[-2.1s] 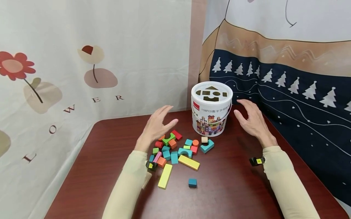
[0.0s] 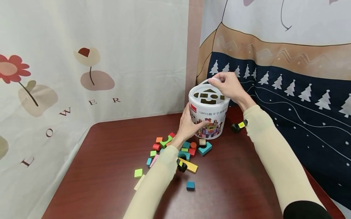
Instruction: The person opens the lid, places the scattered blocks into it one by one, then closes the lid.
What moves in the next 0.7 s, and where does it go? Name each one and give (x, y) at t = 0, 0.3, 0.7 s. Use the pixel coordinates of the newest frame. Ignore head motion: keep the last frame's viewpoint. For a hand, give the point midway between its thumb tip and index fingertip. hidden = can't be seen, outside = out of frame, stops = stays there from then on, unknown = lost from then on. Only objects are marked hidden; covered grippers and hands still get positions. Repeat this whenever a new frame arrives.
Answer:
white toy block bucket: (208, 114) (210, 111) (205, 102)
white shape-sorter lid: (209, 96) (209, 90) (204, 80)
left hand: (195, 110) (195, 107) (189, 100)
right hand: (206, 82) (203, 73) (197, 61)

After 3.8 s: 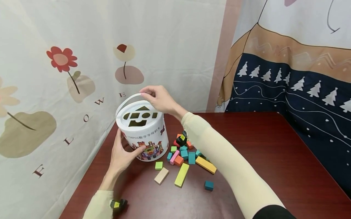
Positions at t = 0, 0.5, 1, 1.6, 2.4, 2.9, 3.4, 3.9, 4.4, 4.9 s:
left hand: (129, 135) (129, 135) (128, 136) (128, 134) (110, 113) (116, 120) (127, 130) stops
right hand: (135, 94) (146, 96) (149, 102) (152, 109) (154, 109) (156, 113) (153, 106) (132, 133) (129, 133) (128, 132)

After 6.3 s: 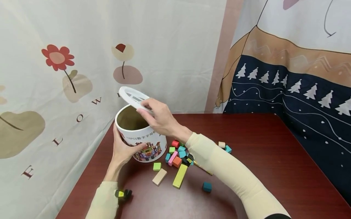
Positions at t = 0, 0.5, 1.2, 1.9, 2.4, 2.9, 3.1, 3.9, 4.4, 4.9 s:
white shape-sorter lid: (138, 101) (161, 92) (221, 97) (254, 124) (254, 129) (254, 131) stops
right hand: (135, 110) (162, 92) (229, 91) (265, 116) (266, 127) (267, 134) (266, 135) (225, 143) (219, 150) (220, 151)

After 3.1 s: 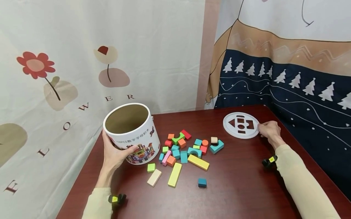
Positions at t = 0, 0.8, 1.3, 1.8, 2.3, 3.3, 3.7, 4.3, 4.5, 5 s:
teal arch block: (217, 147) (217, 147) (218, 147) (218, 146) (209, 135) (148, 110) (134, 113) (136, 119) (137, 121) hidden
right hand: (256, 128) (217, 139) (211, 146) (212, 147) (204, 135) (143, 110) (128, 112) (131, 121) (130, 119) (128, 117)

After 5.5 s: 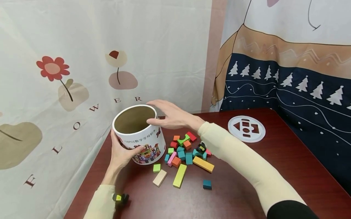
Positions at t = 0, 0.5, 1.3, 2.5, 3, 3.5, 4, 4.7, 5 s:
small natural wood cube: (219, 143) (219, 143) (219, 143) (219, 143) (219, 143) (216, 135) (212, 123) (189, 109) (173, 107)
right hand: (143, 113) (178, 120) (210, 138) (213, 144) (213, 144) (210, 136) (205, 123) (182, 110) (165, 108)

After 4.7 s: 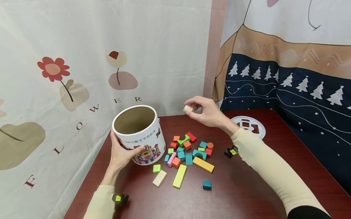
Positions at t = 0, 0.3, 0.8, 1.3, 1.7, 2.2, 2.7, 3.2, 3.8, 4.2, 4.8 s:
small natural wood cube: (188, 109) (172, 108) (147, 109) (137, 113) (136, 114) (135, 115) hidden hidden hidden hidden hidden
right hand: (181, 110) (165, 108) (140, 108) (130, 112) (129, 114) (127, 115) (125, 116) (122, 115) (136, 117) (157, 120) (193, 128)

